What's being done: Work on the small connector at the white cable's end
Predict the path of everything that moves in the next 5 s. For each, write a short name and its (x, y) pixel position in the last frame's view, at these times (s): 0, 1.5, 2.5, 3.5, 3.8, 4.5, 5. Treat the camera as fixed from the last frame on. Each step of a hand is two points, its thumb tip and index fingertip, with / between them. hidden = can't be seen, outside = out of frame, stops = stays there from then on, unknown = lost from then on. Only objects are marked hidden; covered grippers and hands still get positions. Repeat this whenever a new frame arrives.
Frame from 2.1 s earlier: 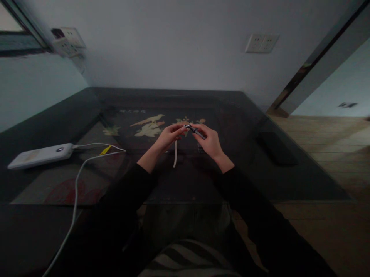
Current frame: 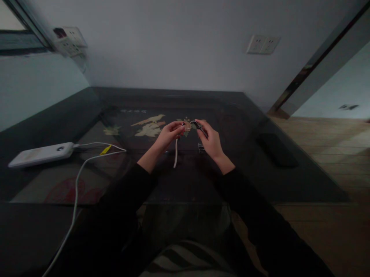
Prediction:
black and silver razor handle: (201, 129) (213, 148) (216, 153) stops
small razor blade cartridge: (183, 125) (187, 130) (189, 132) (191, 133) (191, 135) (195, 136) (195, 143)
left hand: (186, 127)/(186, 125) (189, 136)/(188, 127) (192, 139)/(191, 130) (194, 140)/(192, 129) (195, 141)/(192, 130) (191, 133)/(193, 136) (194, 137)/(196, 143)
right hand: (198, 131)/(194, 121) (211, 142)/(209, 138) (211, 134)/(209, 130) (191, 134)/(192, 137) (192, 132)/(193, 136) (196, 134)/(197, 137) (195, 142)/(196, 143)

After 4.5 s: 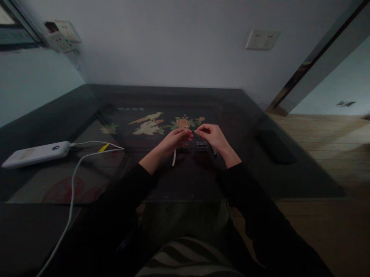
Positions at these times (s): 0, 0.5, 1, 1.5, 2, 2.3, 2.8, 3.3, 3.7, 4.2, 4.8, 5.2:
small razor blade cartridge: (194, 134) (193, 140) (193, 142) (192, 141) (176, 121) (176, 121) (177, 122) (179, 121) (185, 126) (185, 126) (185, 124) (186, 122)
white toothbrush: (175, 155) (175, 155) (175, 155) (175, 155) (175, 155) (175, 150) (182, 148) (190, 131) (198, 126) (201, 131) (196, 128) (194, 128)
left hand: (190, 131)/(191, 133) (192, 134)/(194, 141) (192, 138)/(193, 142) (192, 141)/(190, 141) (174, 119)/(173, 121) (174, 119)/(175, 119) (175, 119)/(177, 120) (178, 119)/(180, 119) (184, 124)/(185, 124) (185, 125)/(184, 126) (184, 124)/(184, 124) (185, 124)/(185, 122)
right hand: (194, 132)/(196, 134) (193, 140)/(194, 141) (192, 141)/(193, 143) (191, 140)/(193, 141) (183, 141)/(182, 143) (172, 155)/(173, 153) (181, 150)/(181, 147) (191, 134)/(192, 127) (198, 128)/(196, 134) (199, 139)/(198, 130) (199, 136)/(196, 125) (199, 136)/(194, 126)

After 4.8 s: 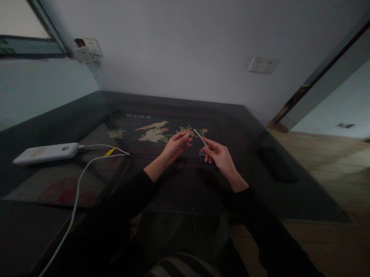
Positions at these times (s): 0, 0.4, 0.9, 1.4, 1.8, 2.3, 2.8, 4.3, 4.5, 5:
white toothbrush: (204, 143) (203, 144) (202, 145) (200, 144) (199, 145) (199, 145) (198, 145) (199, 145) (199, 145) (195, 147)
right hand: (203, 148)/(200, 137) (203, 148)/(199, 138) (202, 149)/(198, 137) (201, 149)/(197, 136) (200, 149)/(197, 137) (200, 149)/(196, 138) (199, 150)/(195, 138) (200, 150)/(197, 139) (200, 150)/(197, 138) (197, 154)/(193, 141)

